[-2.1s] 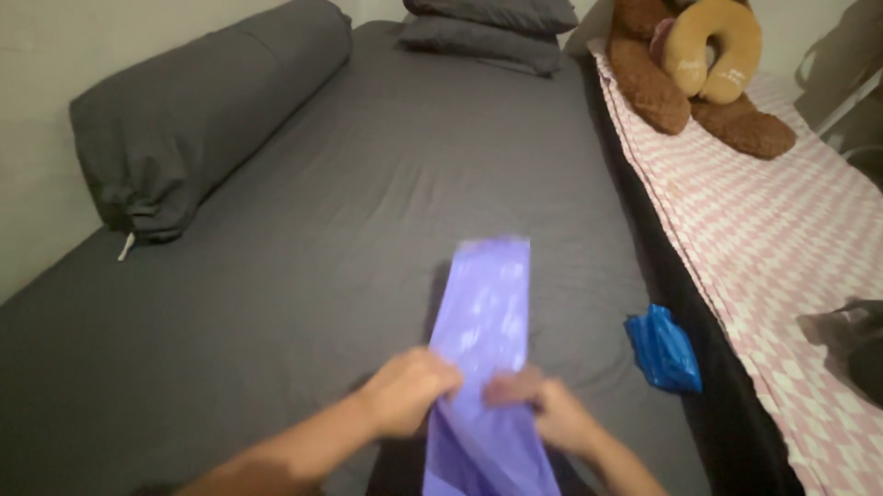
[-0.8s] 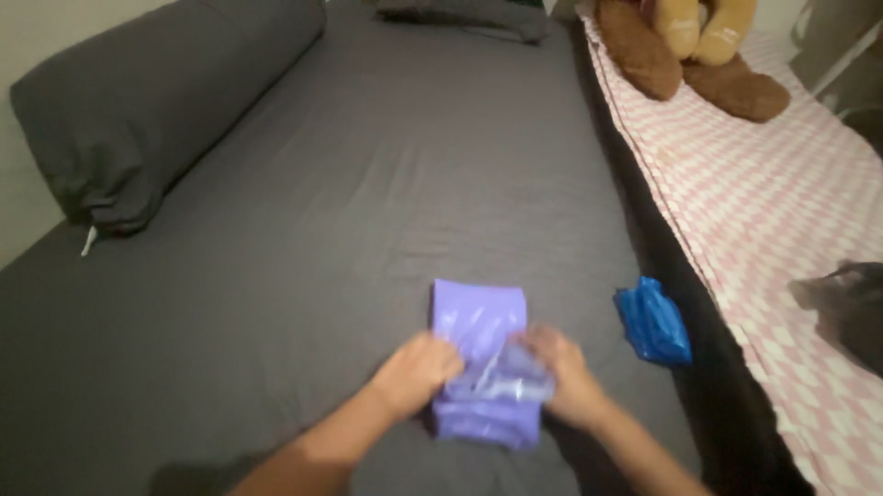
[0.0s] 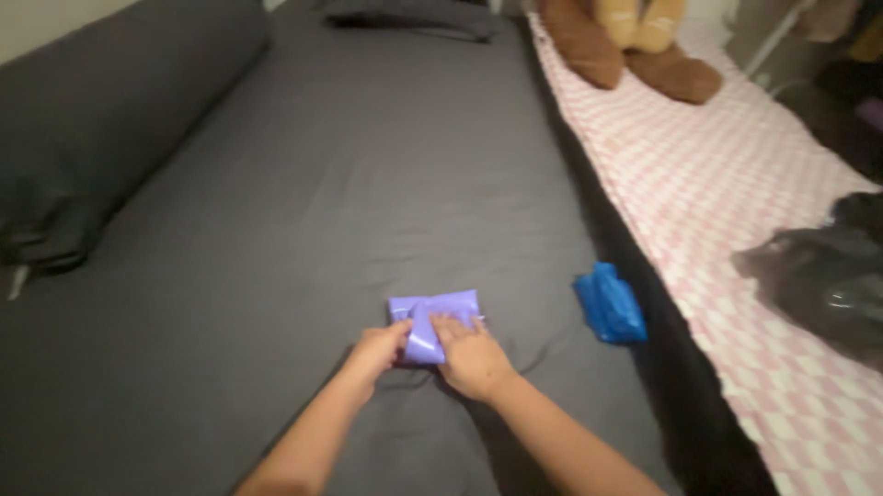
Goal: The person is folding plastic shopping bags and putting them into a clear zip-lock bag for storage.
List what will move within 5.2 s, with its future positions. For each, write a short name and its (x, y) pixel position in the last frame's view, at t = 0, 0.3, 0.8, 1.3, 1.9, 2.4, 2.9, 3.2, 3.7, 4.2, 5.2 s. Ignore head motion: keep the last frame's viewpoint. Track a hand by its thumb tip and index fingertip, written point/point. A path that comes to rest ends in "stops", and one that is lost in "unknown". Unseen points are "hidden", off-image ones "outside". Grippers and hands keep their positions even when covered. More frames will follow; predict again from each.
purple plastic bag: (433, 325) (558, 323) (653, 284) (588, 295) (582, 306) (619, 308) stops
clear zip-lock bag: hidden hidden hidden (872, 285) outside outside (394, 342) (397, 385) (409, 379) (405, 381) (410, 359)
crumpled black plastic bag: (821, 282) (821, 282) (821, 282) outside outside outside hidden hidden hidden hidden hidden
left hand: (409, 324)/(413, 342) (538, 297)/(462, 269) (641, 280)/(623, 276) (586, 296)/(565, 283) (614, 321)/(608, 291) (624, 248)/(604, 237) (353, 366)/(353, 362) (350, 421)/(328, 403) (502, 491)/(498, 462) outside/(510, 484) (476, 495)/(457, 464)
right hand: (446, 362)/(436, 311) (559, 309)/(536, 306) (801, 286)/(862, 242) outside (874, 331)/(870, 326) (786, 230)/(771, 212) (441, 378)/(433, 376) (515, 349)/(504, 347) (512, 448)/(512, 450) (509, 433)/(512, 437) (517, 305)/(518, 318)

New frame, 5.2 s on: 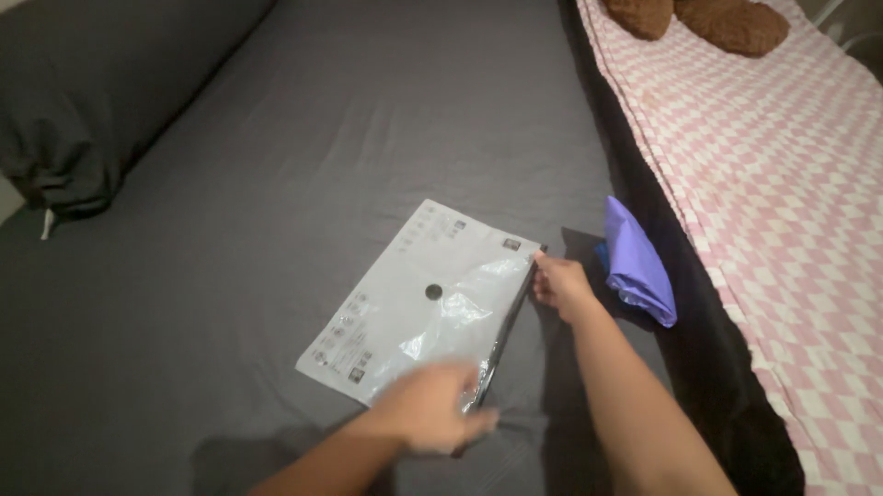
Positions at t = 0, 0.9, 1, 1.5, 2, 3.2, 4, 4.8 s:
purple plastic bag: (637, 263) (637, 263) (637, 263) (608, 270) (587, 269) (406, 314) (390, 319) (390, 319)
small folded blue plastic bag: (604, 259) (604, 259) (604, 259) (604, 259) (604, 259) (604, 259) (620, 243) (488, 296)
clear zip-lock bag: (425, 306) (425, 300) (430, 295) (421, 304) (423, 304) (433, 300) (431, 311) (452, 312)
left hand: (484, 428)/(467, 400) (461, 290)/(456, 296) (448, 278)/(442, 289) (452, 304)/(453, 318) (450, 305)/(453, 316) (508, 305)/(505, 294) (476, 314)/(472, 293) (521, 318)/(527, 285)
right hand: (535, 259)/(535, 272) (518, 315)/(519, 325) (520, 312)/(521, 317) (594, 278)/(608, 249) (594, 276)/(640, 268) (479, 307)/(459, 310) (630, 267)/(636, 238) (528, 297)/(519, 298)

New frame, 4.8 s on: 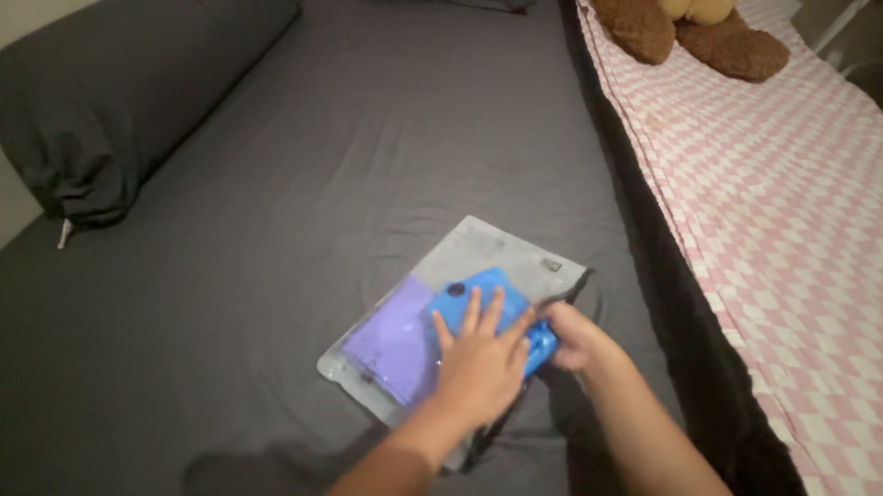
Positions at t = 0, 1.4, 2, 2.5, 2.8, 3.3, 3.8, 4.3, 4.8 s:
purple plastic bag: (397, 342) (496, 291) hidden hidden hidden hidden hidden hidden hidden
small folded blue plastic bag: (490, 314) (586, 139) hidden hidden hidden hidden hidden hidden hidden
clear zip-lock bag: (453, 331) (509, 303) hidden hidden hidden hidden hidden hidden hidden
left hand: (521, 339)/(527, 305) (579, 166)/(581, 161) unknown
right hand: (529, 316)/(521, 317) (582, 187)/(573, 191) unknown

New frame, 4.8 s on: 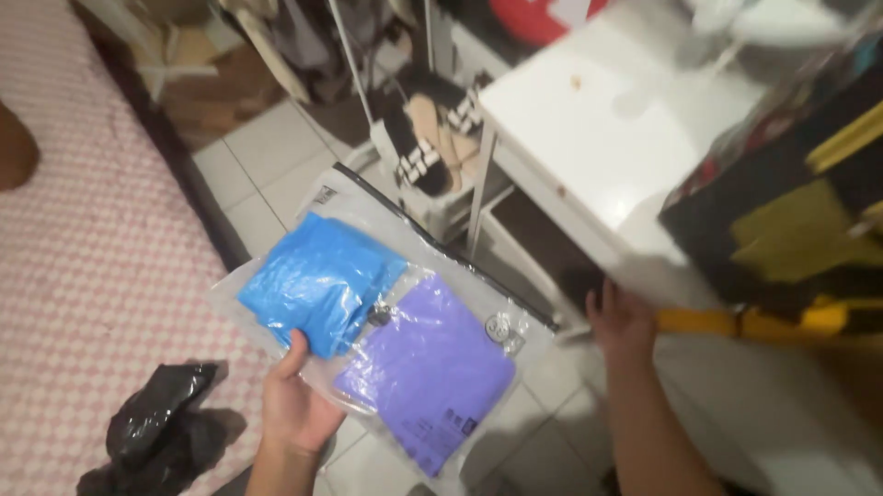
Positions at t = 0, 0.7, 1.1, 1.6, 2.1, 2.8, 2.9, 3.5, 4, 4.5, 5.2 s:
purple plastic bag: (432, 369) (401, 351) (471, 360) (580, 314) (561, 297) (560, 284) (559, 277) (559, 258) (559, 256) (566, 252) (567, 254)
small folded blue plastic bag: (322, 282) (287, 260) (376, 254) (506, 220) (480, 210) (515, 208) (511, 210) (517, 191) (528, 190) (533, 189) (519, 187)
clear zip-lock bag: (382, 317) (354, 296) (429, 301) (538, 269) (528, 259) (540, 251) (539, 250) (542, 234) (547, 233) (549, 229) (544, 225)
white desk drawer: (559, 220) (543, 260) stops
left hand: (295, 330)/(338, 311) (260, 306)/(308, 288) (348, 294)/(392, 280) (485, 245)/(516, 243) (560, 225)/(553, 190) (532, 258)/(515, 194) (525, 269)/(517, 206) (535, 249)/(528, 187) (531, 259)/(532, 182) (532, 257)/(536, 166) (493, 196)/(470, 164)
right hand: (627, 296)/(627, 286) (552, 357)/(556, 347) (547, 373)/(530, 365) (635, 320)/(643, 290) (540, 283)/(584, 235) (563, 283)/(594, 241) (547, 307)/(575, 248) (541, 302)/(568, 241) (541, 303)/(561, 236) (547, 288)/(577, 229) (587, 292)/(597, 257)

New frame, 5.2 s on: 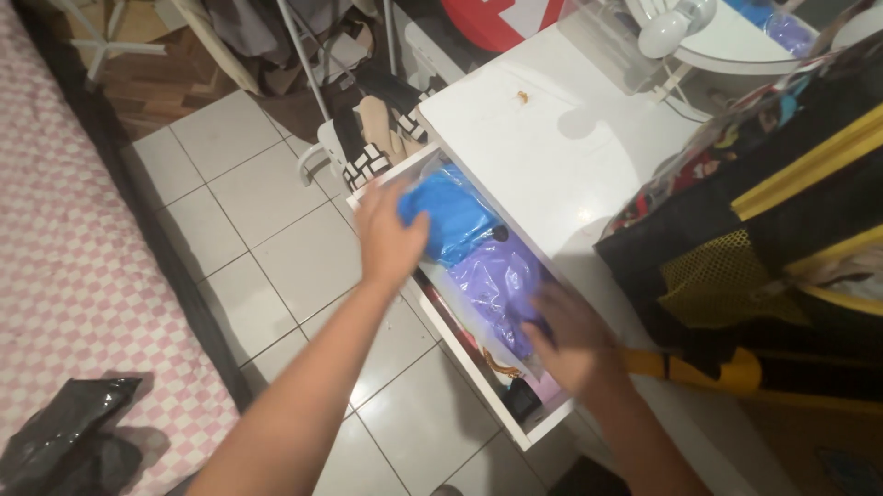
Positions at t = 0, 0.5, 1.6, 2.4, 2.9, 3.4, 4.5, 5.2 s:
purple plastic bag: (499, 289) (529, 290) (529, 290) (529, 290) (529, 290) hidden hidden hidden
small folded blue plastic bag: (448, 216) (468, 214) (468, 214) (468, 214) (468, 214) hidden hidden hidden
clear zip-lock bag: (477, 256) (499, 257) (499, 257) (499, 257) (499, 257) hidden hidden hidden
white desk drawer: (466, 296) (475, 299) (493, 280) (494, 279) (496, 280) (497, 250) hidden hidden
left hand: (425, 221)/(403, 185) (440, 286)/(436, 282) (475, 304)/(482, 254) (468, 239)/(462, 195) (493, 256)/(466, 224) (459, 183)/(436, 188) outside outside
right hand: (518, 332)/(531, 292) (648, 420)/(652, 424) (520, 358)/(558, 303) (544, 378)/(576, 313) (544, 383)/(570, 330) (584, 344)/(596, 291) (418, 431)/(402, 401) outside

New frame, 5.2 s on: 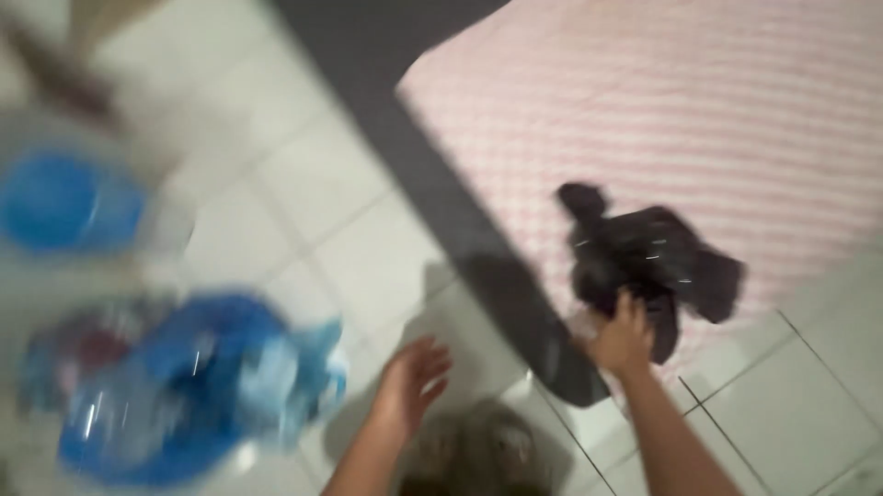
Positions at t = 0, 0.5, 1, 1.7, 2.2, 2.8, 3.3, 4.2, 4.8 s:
crumpled black plastic bag: (648, 262) (465, 330) (315, 391) (16, 427) (253, 288) (359, 347) (375, 273) (437, 325) (364, 442)
large blue trash bag: (193, 386) (193, 386) (193, 386) (193, 386) (193, 386) (210, 397) (209, 397) (211, 404) (167, 417)
left hand: (419, 347)/(430, 341) (355, 396)/(369, 402) (262, 411)/(254, 392) outside (40, 487)/(54, 474) (221, 426)/(214, 448) (238, 454)/(247, 450) (234, 406)/(242, 392) (158, 388)/(159, 388)
right hand: (570, 340)/(583, 306) (494, 337)/(483, 329) (377, 370)/(369, 362) outside (168, 292)/(151, 235) (318, 343)/(299, 299) (356, 245)/(354, 243) (388, 325)/(360, 307) (341, 408)/(339, 405)

